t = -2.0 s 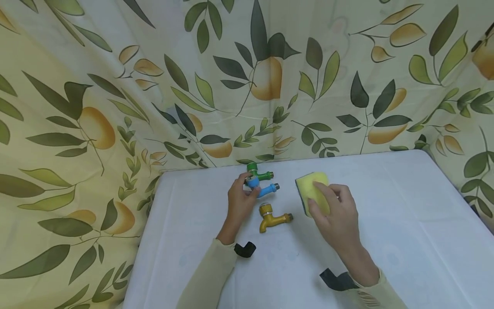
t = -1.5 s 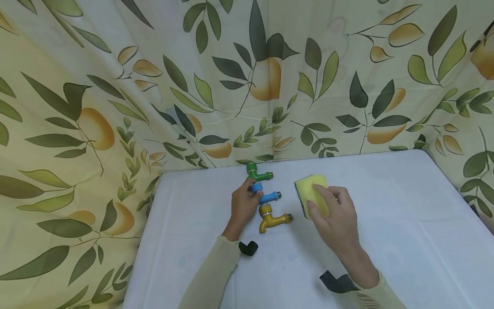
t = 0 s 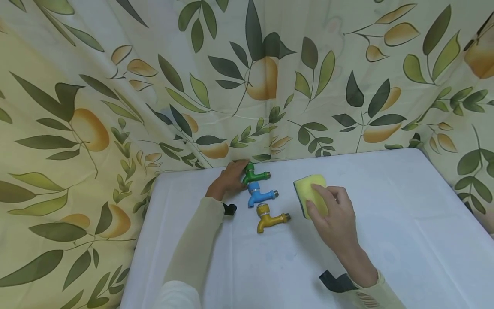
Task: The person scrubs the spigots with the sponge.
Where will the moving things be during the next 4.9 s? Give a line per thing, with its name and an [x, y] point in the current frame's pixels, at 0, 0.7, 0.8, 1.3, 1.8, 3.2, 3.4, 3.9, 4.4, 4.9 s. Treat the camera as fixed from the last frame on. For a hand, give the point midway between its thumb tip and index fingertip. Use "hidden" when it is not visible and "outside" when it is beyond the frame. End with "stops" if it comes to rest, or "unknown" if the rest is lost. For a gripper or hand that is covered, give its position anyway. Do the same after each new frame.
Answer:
green spigot: [255, 175] [249, 186] [257, 196] [273, 212] [276, 217] [275, 215] [277, 232] [274, 215] [279, 218] [277, 228]
yellow sponge with green scouring side: [311, 196] [307, 194] [303, 194] [299, 198] [292, 202] [303, 203] [282, 215] [291, 217] [295, 202] [286, 212]
left hand: [257, 173] [251, 187] [258, 195] [278, 212] [285, 214] stops
right hand: [319, 195] [315, 192] [311, 192] [304, 201] [300, 207] [307, 208] [297, 215] [300, 216] [301, 210] [300, 213]

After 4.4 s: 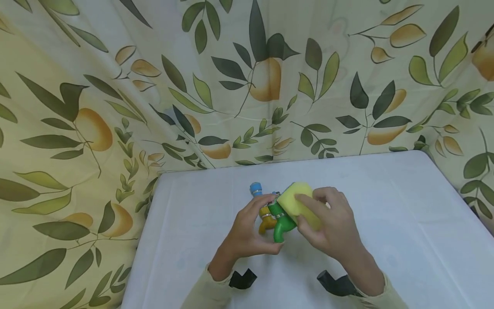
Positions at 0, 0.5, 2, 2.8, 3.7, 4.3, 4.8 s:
green spigot: [281, 220] [279, 230] [275, 222] [280, 219] [273, 204] [279, 220] [270, 217]
yellow sponge with green scouring side: [298, 204] [288, 214] [290, 213] [295, 199] [287, 221] [292, 203] [290, 213]

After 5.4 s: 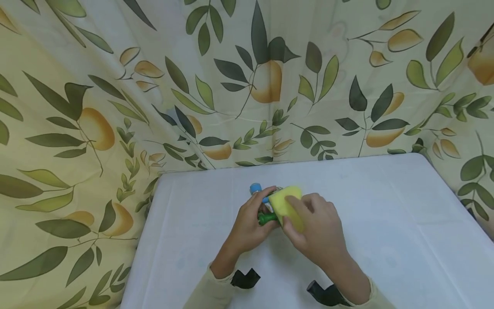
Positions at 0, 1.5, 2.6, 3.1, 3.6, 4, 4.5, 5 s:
green spigot: [269, 218] [272, 213] [269, 194] [271, 211] [274, 214] [272, 219] [274, 216] [275, 221]
yellow sponge with green scouring side: [288, 208] [293, 202] [282, 218] [291, 207] [295, 200] [290, 202] [298, 201] [293, 206]
left hand: [288, 204] [270, 203] [272, 202] [277, 208] [282, 212] [288, 218] stops
right hand: [300, 208] [298, 202] [294, 218] [300, 206] [304, 203] stops

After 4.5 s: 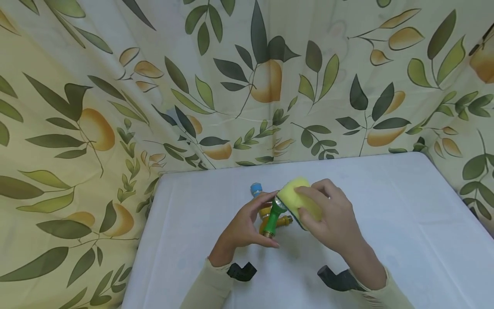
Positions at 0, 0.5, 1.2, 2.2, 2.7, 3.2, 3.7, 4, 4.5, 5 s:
green spigot: [274, 216] [275, 221] [272, 213] [266, 193] [266, 191] [263, 192] [266, 191] [267, 194] [264, 204] [276, 221]
yellow sponge with green scouring side: [299, 201] [294, 206] [293, 206] [286, 207] [278, 212] [282, 207] [283, 208] [287, 208] [282, 214] [289, 205]
left hand: [289, 219] [287, 216] [278, 206] [268, 187] [264, 189] [259, 188] [264, 188] [267, 190] [264, 181] [280, 201]
right hand: [305, 202] [305, 203] [304, 205] [298, 206] [288, 212] [292, 211] [296, 208] [295, 211] [292, 209] [298, 205]

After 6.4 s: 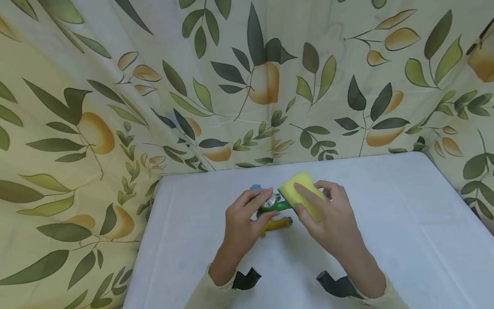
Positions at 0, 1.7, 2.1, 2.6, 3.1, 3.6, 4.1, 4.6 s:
green spigot: [275, 204] [271, 209] [273, 207] [270, 203] [260, 204] [262, 204] [265, 201] [248, 172]
yellow sponge with green scouring side: [302, 196] [292, 201] [294, 194] [288, 191] [287, 196] [293, 195] [310, 191] [320, 191]
left hand: [285, 202] [285, 204] [288, 209] [293, 214] [276, 199] [270, 193] [265, 186] [252, 163]
right hand: [306, 199] [301, 196] [300, 192] [297, 188] [295, 193] [298, 197] [313, 191] [326, 190]

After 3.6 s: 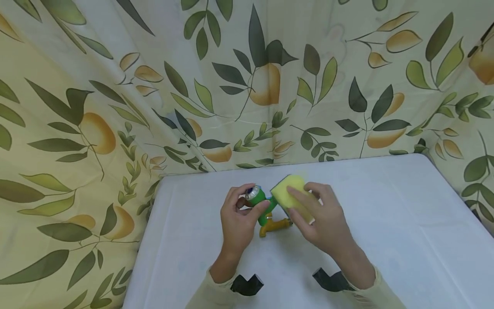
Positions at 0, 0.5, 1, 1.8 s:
green spigot: [262, 205] [265, 202] [248, 173] [254, 180]
yellow sponge with green scouring side: [293, 197] [310, 192] [321, 192] [318, 199]
left hand: [271, 194] [265, 187] [253, 164] [259, 171]
right hand: [299, 198] [313, 193] [326, 192] [324, 197]

